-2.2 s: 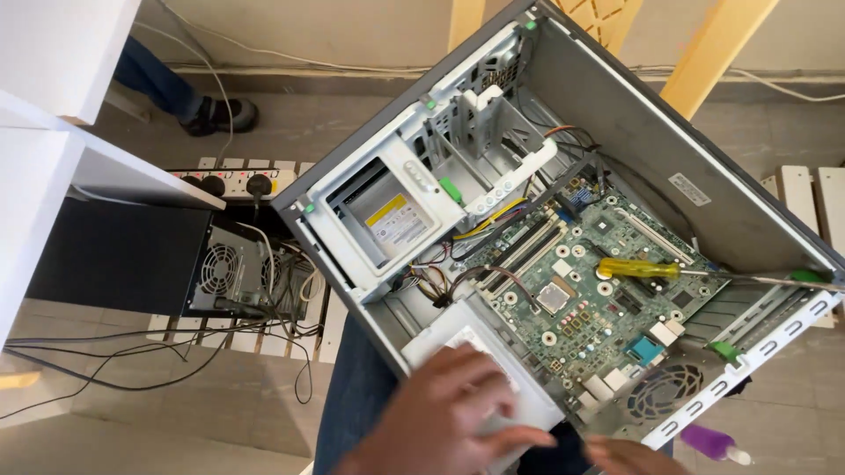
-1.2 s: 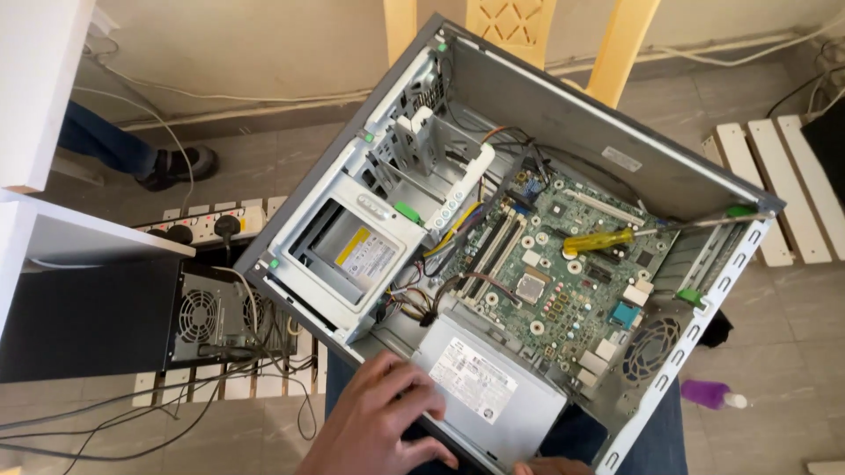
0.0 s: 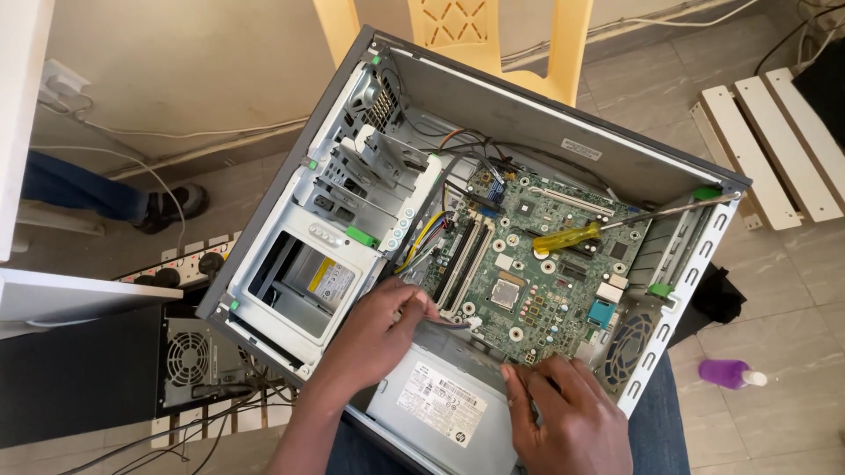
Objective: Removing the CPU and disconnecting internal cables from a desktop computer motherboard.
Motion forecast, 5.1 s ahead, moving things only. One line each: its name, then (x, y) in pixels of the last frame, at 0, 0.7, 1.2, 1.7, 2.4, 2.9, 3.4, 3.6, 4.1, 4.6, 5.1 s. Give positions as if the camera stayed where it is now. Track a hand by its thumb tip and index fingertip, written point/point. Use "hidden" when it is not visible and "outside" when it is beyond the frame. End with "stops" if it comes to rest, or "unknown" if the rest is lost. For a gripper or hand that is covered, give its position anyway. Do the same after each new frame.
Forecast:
open desktop computer case: (475, 257) (475, 251) (471, 247) (473, 250) (473, 247) (465, 242) stops
brown and black power cable with white plug: (433, 318) (382, 314) (369, 339) (376, 345) hidden hidden hidden hidden hidden hidden hidden
left hand: (422, 297)/(437, 324) (390, 331)/(375, 355) (379, 351)/(377, 359) (352, 371)/(365, 369) (454, 333)/(455, 311) (489, 304)/(515, 276) (489, 305)/(513, 276) (485, 305)/(511, 274) (492, 308)/(510, 275) (499, 304)/(512, 285) (498, 304)/(510, 285)
right hand: (505, 371)/(517, 377) (504, 369)/(514, 377) (502, 369)/(512, 377) (504, 371)/(514, 379) (508, 369)/(511, 370) (504, 366)/(508, 369) (499, 369)/(507, 373) (499, 366)/(508, 373) (597, 402)/(566, 399) (603, 382)/(577, 379) (599, 379)/(572, 377)

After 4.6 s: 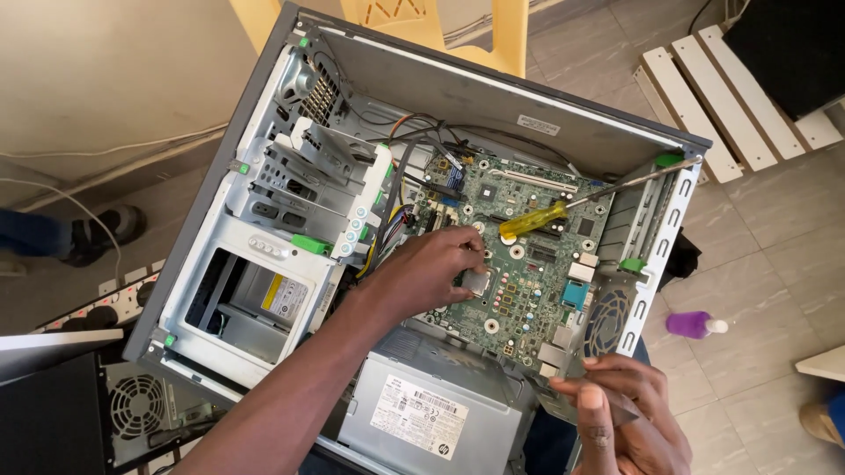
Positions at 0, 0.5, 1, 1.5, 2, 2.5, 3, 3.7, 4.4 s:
open desktop computer case: (420, 244) (414, 244) (399, 244) (388, 246) (387, 244) (388, 241) (387, 242) (376, 251) (387, 240)
left hand: (470, 300)/(481, 279) (469, 301)/(480, 278) (469, 296)/(479, 275) (467, 295)/(473, 281) (461, 304)/(476, 273) (461, 299)/(477, 271) (463, 287)/(475, 269) (469, 279)/(464, 278) (462, 289)/(472, 274)
right hand: (588, 379)/(560, 376) (583, 376)/(554, 374) (572, 370)/(551, 368) (566, 368)/(548, 368) (562, 367)/(546, 369) (563, 365)/(547, 368) (559, 365)/(543, 366) (525, 351)/(521, 357) (507, 330)/(514, 350)

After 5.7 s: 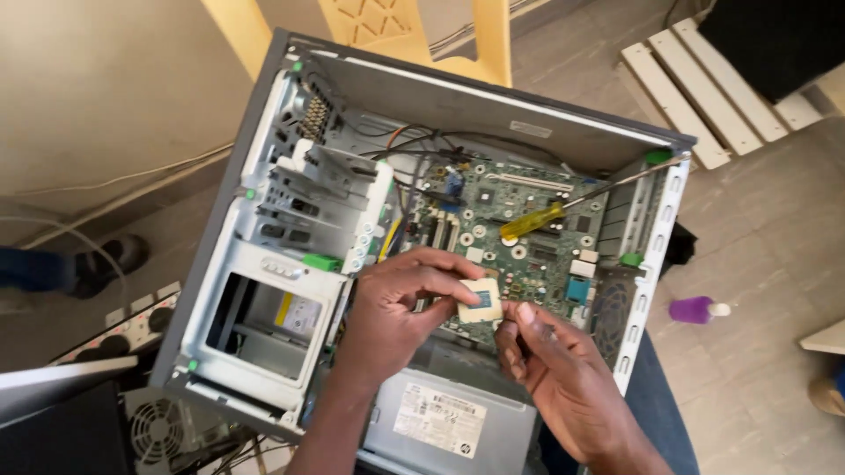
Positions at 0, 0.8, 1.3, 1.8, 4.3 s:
open desktop computer case: (429, 264) (429, 264) (429, 264) (429, 264) (409, 243)
square CPU chip: (479, 300) (485, 317) (503, 349) outside hidden
left hand: (468, 299)/(479, 296) (484, 356)/(485, 287) (502, 370)/(515, 313) (726, 474)/(725, 413) (633, 265)/(638, 249)
right hand: (527, 313)/(493, 304) (519, 327)/(494, 334) (542, 340)/(498, 327) (699, 471)/(568, 406) (752, 206)/(752, 201)

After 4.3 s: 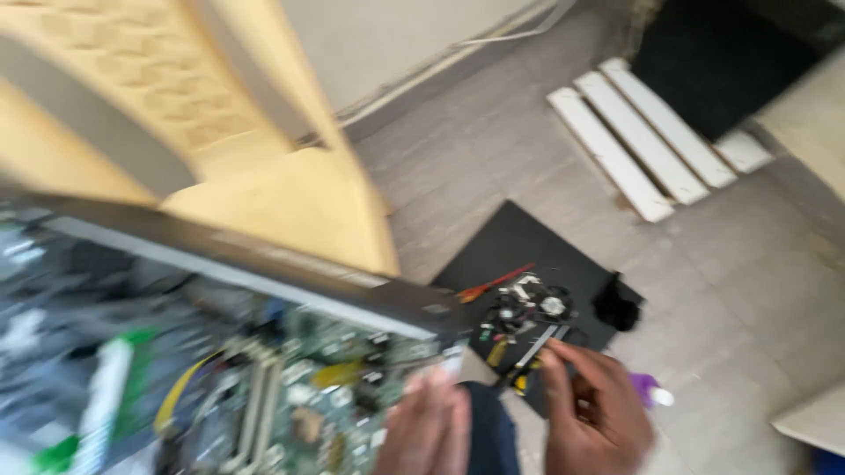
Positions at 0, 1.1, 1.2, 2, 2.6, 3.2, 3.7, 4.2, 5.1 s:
open desktop computer case: (211, 383) (283, 389) (283, 389) (283, 389) (283, 389) (283, 389) (283, 389) (283, 389) (259, 440)
left hand: (448, 411)/(443, 396) outside/(129, 459) outside outside/(131, 466) outside/(141, 430) (211, 416)/(201, 387) (189, 403)/(223, 409) (225, 474)/(186, 414) (232, 362)/(225, 353)
right hand: (546, 354)/(548, 346) outside outside outside outside (244, 474)/outside (216, 405)/(214, 388) (230, 426)/(228, 390) (210, 459)/(229, 422)

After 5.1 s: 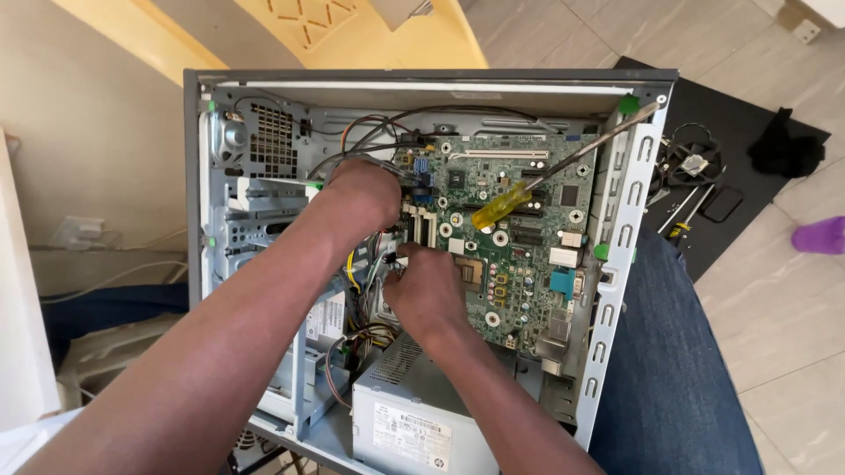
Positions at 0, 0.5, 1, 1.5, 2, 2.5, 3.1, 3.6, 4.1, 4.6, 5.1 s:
open desktop computer case: (422, 277) (412, 282) (396, 276) (393, 281) (414, 280) (405, 269) (404, 270) (428, 266) (442, 252) stops
left hand: (390, 213)/(382, 209) (386, 213)/(382, 219) (387, 230)/(376, 232) (377, 235)/(370, 228) (375, 211)/(379, 216) (374, 222)/(372, 224) (373, 224)/(373, 221) (369, 206)/(370, 207) (377, 215)/(380, 219) (382, 217)/(384, 224) (390, 225)/(391, 233)
right hand: (395, 274)/(401, 253) (398, 266)/(403, 250) (400, 263)/(401, 241) (394, 270)/(399, 245) (400, 257)/(396, 227) (396, 257)/(389, 216) (396, 256)/(392, 226) (400, 256)/(397, 244) (400, 256)/(405, 256) (398, 256)/(407, 254) (406, 244)/(396, 227)

